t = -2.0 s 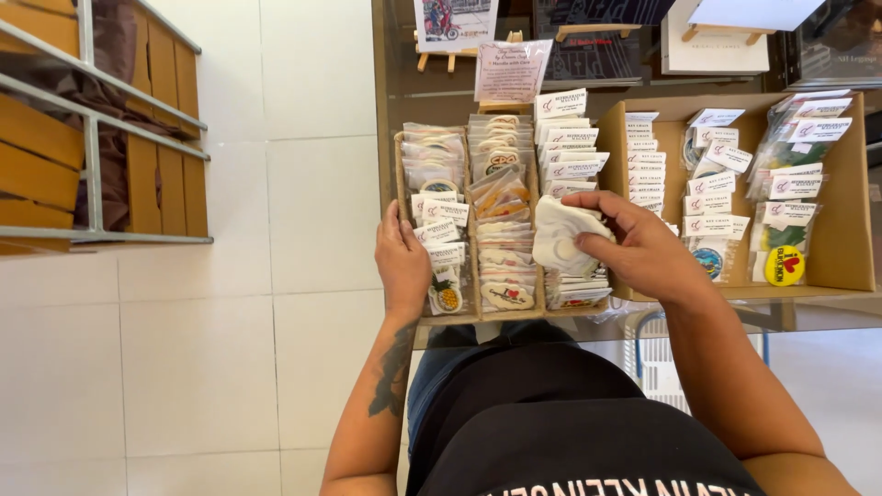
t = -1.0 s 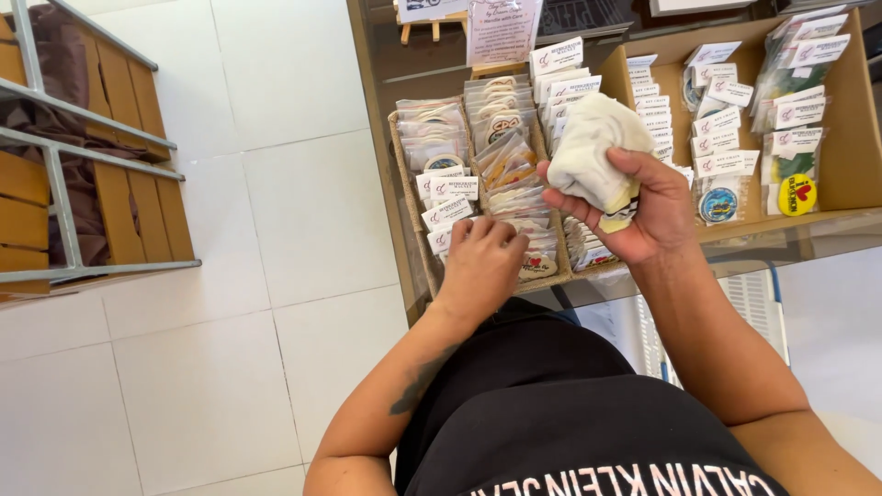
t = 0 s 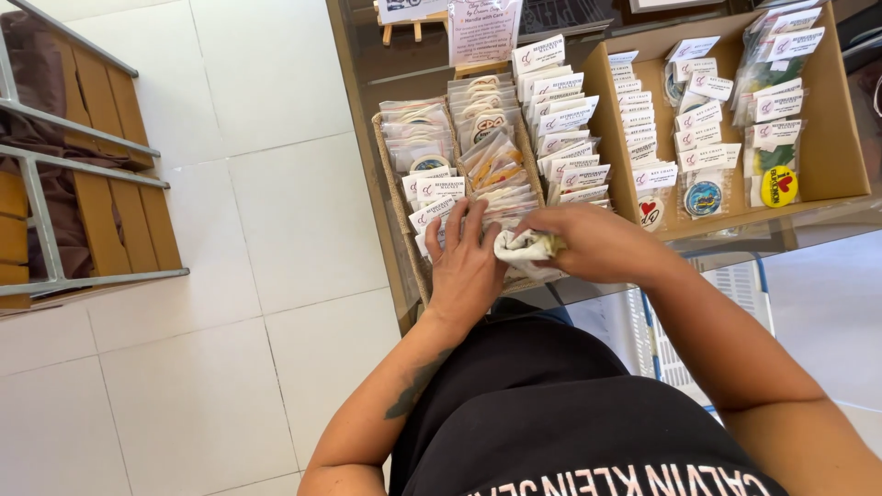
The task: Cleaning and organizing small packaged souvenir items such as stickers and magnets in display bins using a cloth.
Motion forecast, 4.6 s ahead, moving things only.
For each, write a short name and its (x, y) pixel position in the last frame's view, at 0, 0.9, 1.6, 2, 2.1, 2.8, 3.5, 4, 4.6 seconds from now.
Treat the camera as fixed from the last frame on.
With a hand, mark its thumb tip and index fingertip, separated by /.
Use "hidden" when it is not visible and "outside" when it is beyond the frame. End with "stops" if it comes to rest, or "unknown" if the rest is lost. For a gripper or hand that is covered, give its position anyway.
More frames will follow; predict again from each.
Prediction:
white cleaning cloth: (525, 249) (515, 145) (457, 199) (450, 222) (456, 226) (490, 200) (529, 153) (509, 119) (521, 199)
left hand: (506, 255)/(495, 227) (453, 226)/(437, 195) (418, 196)/(427, 170) (432, 211)/(446, 180) (434, 226)/(440, 193) (436, 251)/(430, 211) (479, 237)/(473, 191) (480, 205)/(466, 162) (467, 158)/(462, 146)
right hand: (539, 261)/(524, 234) (530, 162)/(516, 128) (481, 193)/(470, 189) (467, 224)/(463, 150) (481, 207)/(473, 146) (506, 230)/(489, 207) (552, 164)/(528, 131) (535, 123)/(515, 91) (544, 188)/(527, 195)

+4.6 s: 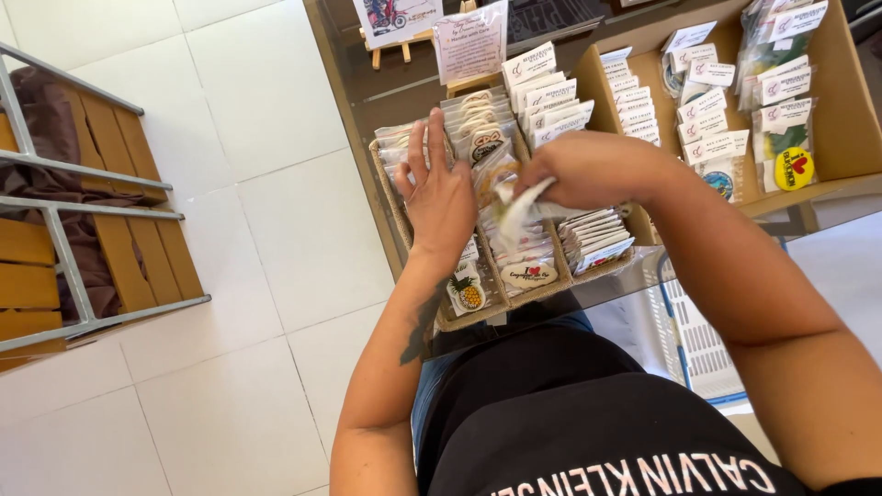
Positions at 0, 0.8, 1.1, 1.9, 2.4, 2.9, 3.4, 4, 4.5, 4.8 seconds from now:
white cleaning cloth: (524, 214) (500, 192) (496, 126) (447, 67) (438, 169) (503, 231) (490, 197) (468, 129) (439, 95) (467, 83)
left hand: (468, 173)/(462, 162) (458, 159)/(455, 159) (459, 163)/(454, 149) (401, 186)/(389, 158) (407, 190)/(391, 156) (438, 209)/(431, 180) (427, 188)/(410, 154) (442, 178)/(397, 145) (436, 174)/(398, 145) (428, 185)/(389, 144)
right hand: (546, 201)/(530, 208) (540, 207)/(528, 198) (525, 140)/(511, 100) (469, 100)/(449, 59) (479, 203)/(468, 186) (527, 237)/(518, 237) (514, 230)/(490, 187) (504, 129)/(478, 101) (481, 117)/(442, 91) (500, 100)/(457, 78)

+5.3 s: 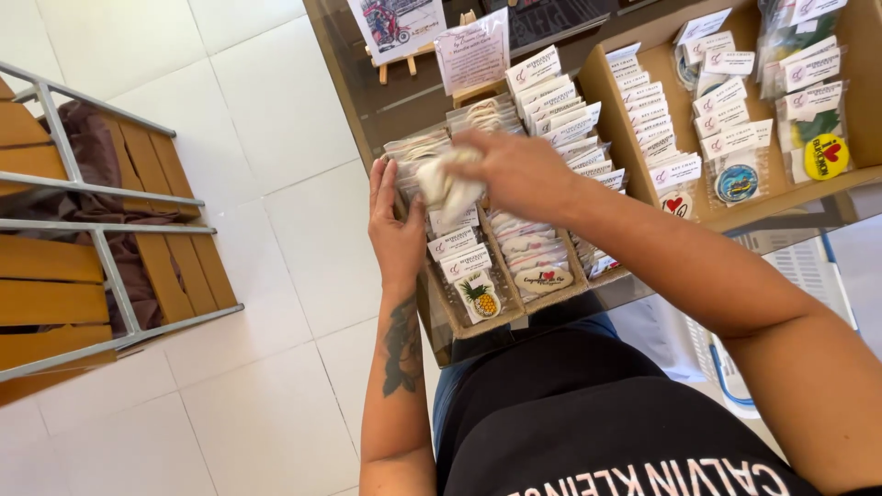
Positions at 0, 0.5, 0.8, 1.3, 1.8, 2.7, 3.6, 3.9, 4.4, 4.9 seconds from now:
white cleaning cloth: (449, 185) (486, 114) (544, 305) (476, 257) (482, 273) (491, 135) (494, 228) (494, 233) (513, 277) (524, 269)
left hand: (422, 200)/(394, 160) (424, 203)/(399, 169) (435, 200)/(407, 165) (433, 205)/(408, 172) (432, 229)/(433, 206) (452, 230)/(442, 203) (481, 228)/(477, 209) (450, 235)/(442, 210) (461, 257)/(459, 240) (462, 271)/(460, 253)
right hand: (493, 167)/(445, 163) (529, 132)/(490, 97) (571, 278)/(554, 290) (515, 265)/(500, 263) (515, 277)/(488, 283) (524, 140)/(497, 113) (515, 233)/(476, 210) (542, 239)/(494, 238) (542, 285)/(521, 295) (549, 281)/(522, 253)

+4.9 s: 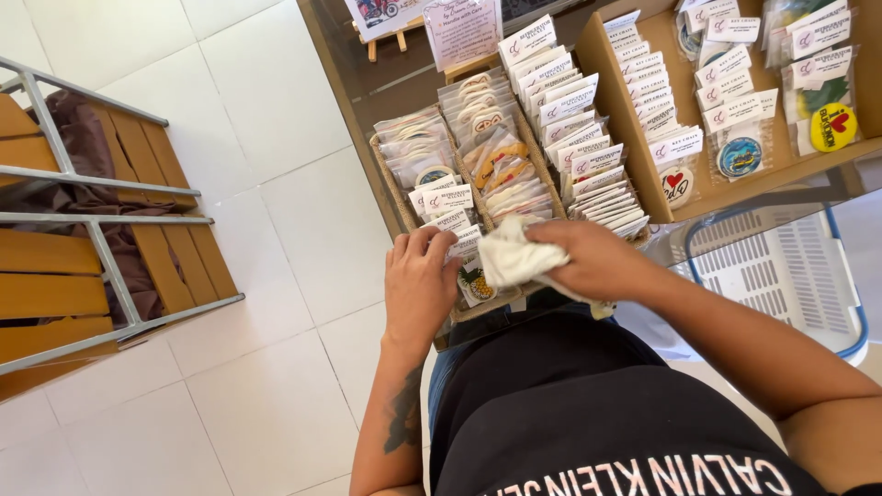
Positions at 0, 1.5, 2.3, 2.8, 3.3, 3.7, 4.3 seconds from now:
white cleaning cloth: (521, 256) (553, 193) (520, 285) (518, 280) (484, 271) (499, 222) (517, 287)
pineapple souvenir packet: (475, 276) (485, 279) (442, 237) (423, 237) (437, 218) (447, 232) (463, 219)
left hand: (458, 260)/(455, 241) (475, 286)/(476, 261) (435, 229)/(397, 196) (418, 232)/(372, 198) (420, 221)/(451, 192) (410, 224)/(453, 196) (432, 210)/(468, 190)
right hand: (547, 267)/(519, 240) (562, 193)/(552, 170) (567, 286)/(510, 281) (556, 279)/(509, 263) (512, 282)/(466, 242) (526, 235)/(481, 195) (561, 275)/(497, 276)

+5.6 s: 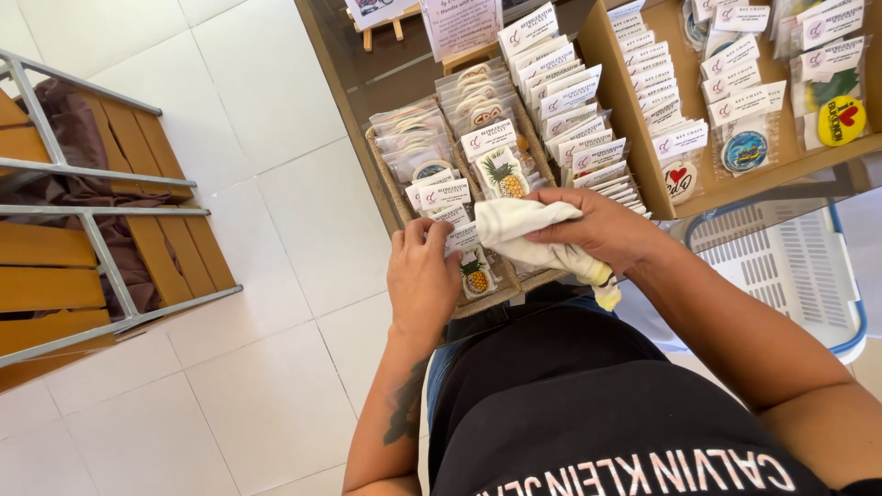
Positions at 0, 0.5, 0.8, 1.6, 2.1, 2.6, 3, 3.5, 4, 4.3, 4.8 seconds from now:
white cleaning cloth: (535, 234) (535, 210) (535, 191) (525, 285) (548, 286) (551, 286) (563, 250) (552, 237) (500, 228) (536, 301) (609, 186)
pineapple souvenir packet: (471, 265) (472, 272) (462, 243) (461, 212) (514, 170) stops
pineapple souvenir packet: hidden hidden (472, 268) (472, 268) (472, 268) (472, 268) (472, 268) (469, 266) (460, 249) (457, 234) (529, 229)
left hand: (459, 257)/(450, 233) (471, 276)/(463, 249) (456, 245)/(429, 188) (457, 210)/(416, 153) (497, 175)/(466, 109) (496, 183)/(473, 111) (449, 246)/(448, 222) (458, 260)/(453, 253) (454, 251)/(430, 177) (446, 236)/(417, 165) (516, 238)/(523, 179)
right hand: (533, 242)/(517, 211) (554, 205)/(536, 179) (545, 191)/(530, 149) (571, 276)/(508, 282) (601, 275)/(535, 284) (601, 273)/(542, 283) (626, 249)/(549, 239) (611, 237)/(538, 221) (535, 236)/(484, 213) (586, 287)/(528, 294) (645, 203)/(601, 161)

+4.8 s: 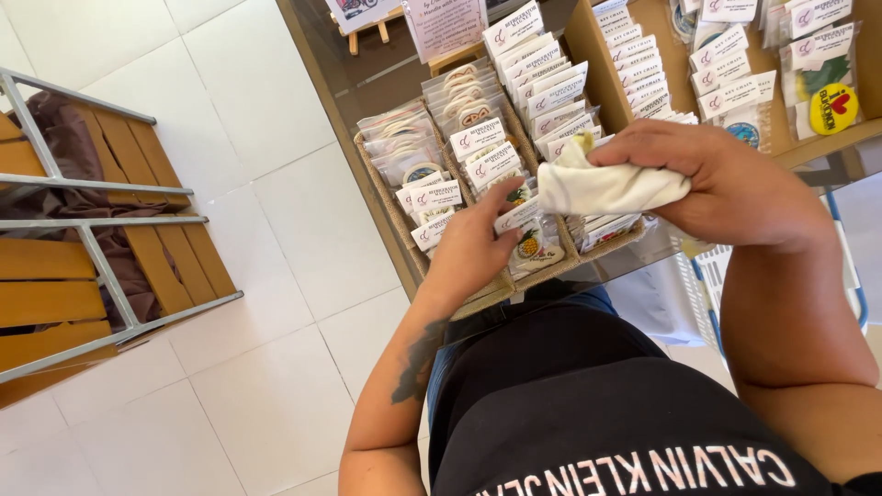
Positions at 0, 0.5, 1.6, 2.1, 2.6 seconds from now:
white cleaning cloth: (606, 186) (583, 200) (518, 209) (496, 243) (611, 140)
pineapple souvenir packet: (437, 236) (437, 236) (456, 250) (434, 219) (510, 183)
left hand: (514, 239)/(519, 179) (476, 228)/(473, 185) (446, 253)/(435, 194) (433, 240)/(399, 170) (495, 196)/(467, 119)
right hand: (644, 203)/(597, 161) (632, 213)/(571, 177) (536, 217)/(498, 185) (537, 248)/(486, 226) (631, 158)/(613, 99)

